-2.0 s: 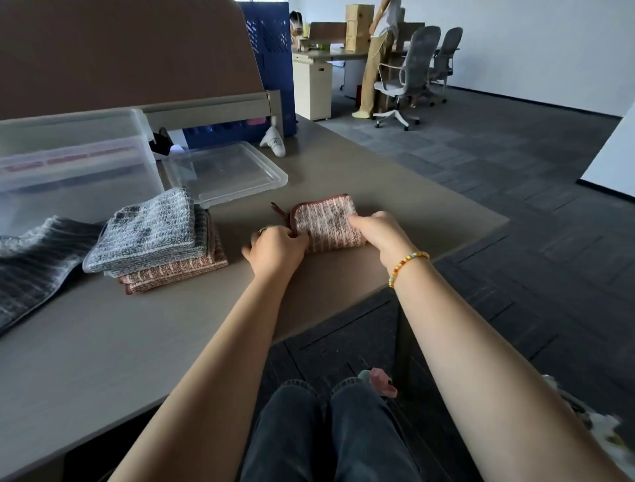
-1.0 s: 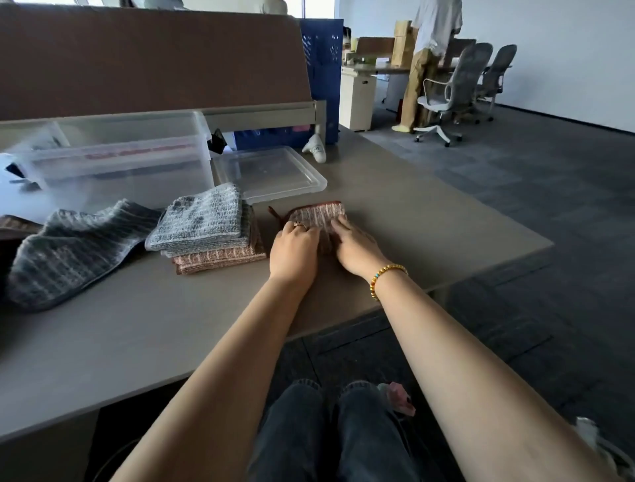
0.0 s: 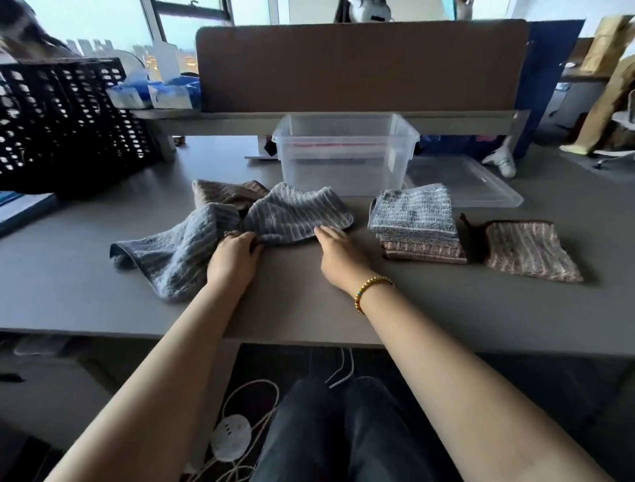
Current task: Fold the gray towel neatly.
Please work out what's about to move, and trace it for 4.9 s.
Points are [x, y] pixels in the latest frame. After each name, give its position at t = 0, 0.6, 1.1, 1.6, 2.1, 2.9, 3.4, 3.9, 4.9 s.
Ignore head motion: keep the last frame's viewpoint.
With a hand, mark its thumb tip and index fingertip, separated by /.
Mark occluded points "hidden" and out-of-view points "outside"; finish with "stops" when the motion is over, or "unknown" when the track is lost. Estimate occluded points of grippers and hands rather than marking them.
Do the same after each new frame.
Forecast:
gray striped towel: [296, 213] [290, 216] [295, 141] [305, 224] [299, 257] [291, 258] [292, 260] [290, 261] [300, 254]
left hand: [258, 244]/[255, 241] [237, 222]/[237, 231] [233, 152]/[241, 144] [246, 239]/[248, 229] [252, 229]/[251, 230] [230, 232]/[225, 239] [232, 235]/[232, 238] [233, 239]/[236, 236] [260, 240]/[246, 230]
right hand: [330, 248]/[316, 222] [331, 228]/[333, 226] [343, 167]/[329, 140] [339, 246]/[333, 239] [352, 231]/[356, 240] [342, 234]/[342, 227] [349, 236]/[342, 229] [349, 233]/[343, 229] [337, 236]/[332, 225]

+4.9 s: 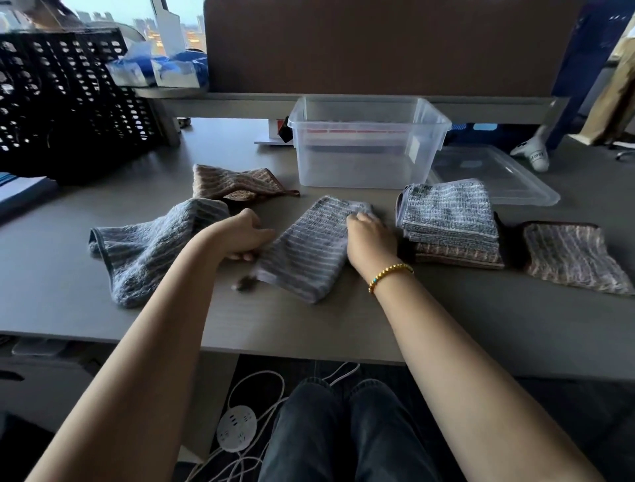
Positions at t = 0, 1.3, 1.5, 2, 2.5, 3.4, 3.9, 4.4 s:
gray striped towel: [313, 248] [324, 233] [323, 233] [319, 255] [304, 252] [315, 254] [320, 256] [321, 257]
left hand: [275, 235]/[259, 224] [297, 241]/[312, 225] [299, 236]/[302, 242] [287, 236]/[285, 257] [271, 238]/[267, 243] [283, 232]/[283, 227] [294, 221]/[289, 225] [308, 231]/[307, 229]
right hand: [359, 233]/[352, 220] [336, 234]/[333, 232] [343, 225]/[346, 230] [346, 233]/[366, 250] [327, 218]/[331, 231] [336, 215]/[340, 231] [343, 215]/[347, 221] [351, 235]/[341, 230]

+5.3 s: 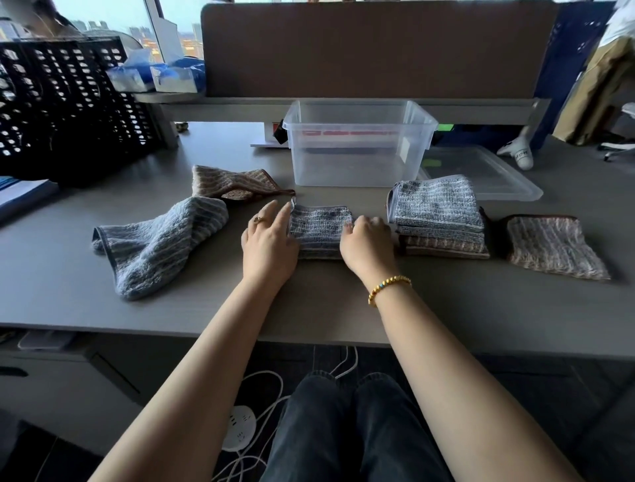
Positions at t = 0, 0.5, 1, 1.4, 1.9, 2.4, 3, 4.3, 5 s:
gray striped towel: [319, 232] [319, 233] [352, 176] [551, 190] [547, 231] [548, 238] stops
gray striped towel: [157, 245] [157, 245] [157, 245] [157, 245] [157, 245] [157, 245] [162, 235] [282, 224] [275, 237]
left hand: [288, 236]/[286, 198] [305, 242]/[305, 219] [325, 179]/[332, 188] [520, 190]/[530, 146] [522, 226]/[522, 222] [556, 215]/[545, 219] [199, 240]/[172, 227] [251, 238]/[241, 222] [239, 221]/[246, 235]
right hand: [350, 220]/[357, 225] [344, 214]/[349, 233] [373, 165]/[373, 173] [598, 194]/[599, 189] [600, 228]/[613, 218] [625, 197]/[604, 200] [291, 219]/[285, 226] [334, 228]/[337, 183] [281, 239]/[301, 242]

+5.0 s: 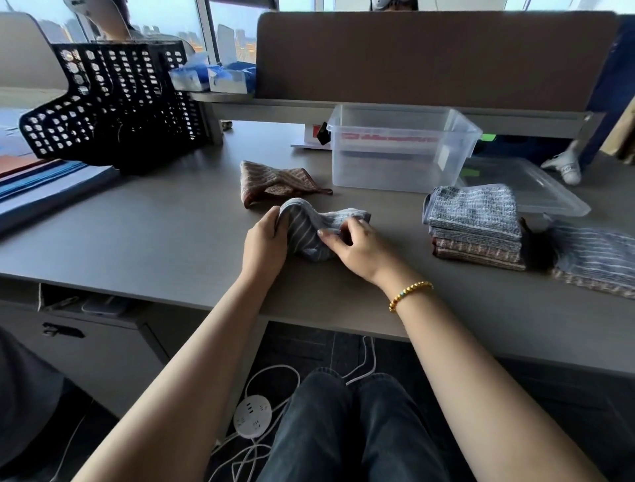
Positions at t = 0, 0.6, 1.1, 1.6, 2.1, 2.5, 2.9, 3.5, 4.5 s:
gray striped towel: [317, 230] [324, 198] [333, 189] [333, 235] [321, 253] [325, 247] [322, 242] stops
left hand: [284, 213]/[288, 226] [284, 186]/[298, 190] [286, 217]/[292, 214] [300, 221]/[296, 222] [311, 244]/[300, 233] [304, 236]/[299, 219] [269, 223]/[272, 224] [274, 214]/[277, 214] [270, 214]/[269, 217]
right hand: [322, 233]/[339, 238] [387, 174]/[379, 170] [395, 206]/[382, 197] [389, 220]/[393, 231] [365, 241]/[368, 255] [377, 207]/[382, 225] [381, 221]/[380, 222] stops

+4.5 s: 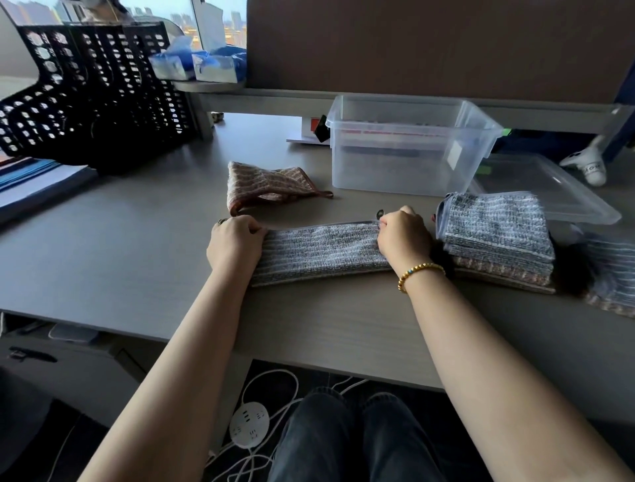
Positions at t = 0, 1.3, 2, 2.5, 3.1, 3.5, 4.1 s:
gray striped towel: [319, 252] [360, 237] [355, 245] [341, 242] [339, 234] [342, 231] [349, 231]
left hand: [262, 224]/[261, 227] [318, 240]/[322, 240] [327, 225]/[322, 239] [316, 216]/[311, 222] [318, 209]/[314, 208] [315, 206]/[314, 205] [315, 207]/[305, 219]
right hand: [390, 227]/[385, 230] [403, 268]/[379, 233] [378, 208]/[400, 238] [367, 215]/[371, 225] [369, 208]/[372, 220] [371, 205]/[371, 219] [389, 214]/[393, 226]

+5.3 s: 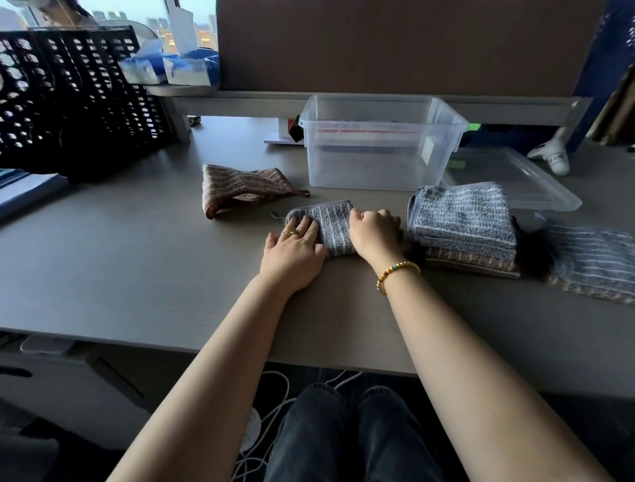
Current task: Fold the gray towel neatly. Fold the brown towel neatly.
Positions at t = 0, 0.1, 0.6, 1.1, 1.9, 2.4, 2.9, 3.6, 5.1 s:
gray striped towel: [328, 228] [329, 226] [333, 197] [604, 187] [608, 244] [619, 244] [607, 242] [545, 234] [558, 236]
brown striped towel: [246, 187] [246, 187] [246, 187] [246, 187] [246, 187] [246, 187] [246, 187] [246, 187] [298, 217]
left hand: [318, 240]/[315, 215] [318, 239]/[316, 214] [311, 195]/[318, 206] [555, 183]/[556, 148] [586, 244]/[571, 236] [572, 233]/[567, 225] [565, 225]/[567, 179] [434, 213]/[439, 219] [273, 210]/[280, 218]
right hand: [359, 209]/[364, 223] [348, 206]/[352, 222] [354, 178]/[351, 173] [631, 191]/outside outside/[619, 223] outside [614, 254]/[593, 268] [586, 227]/[582, 232] [339, 223]/[328, 207]

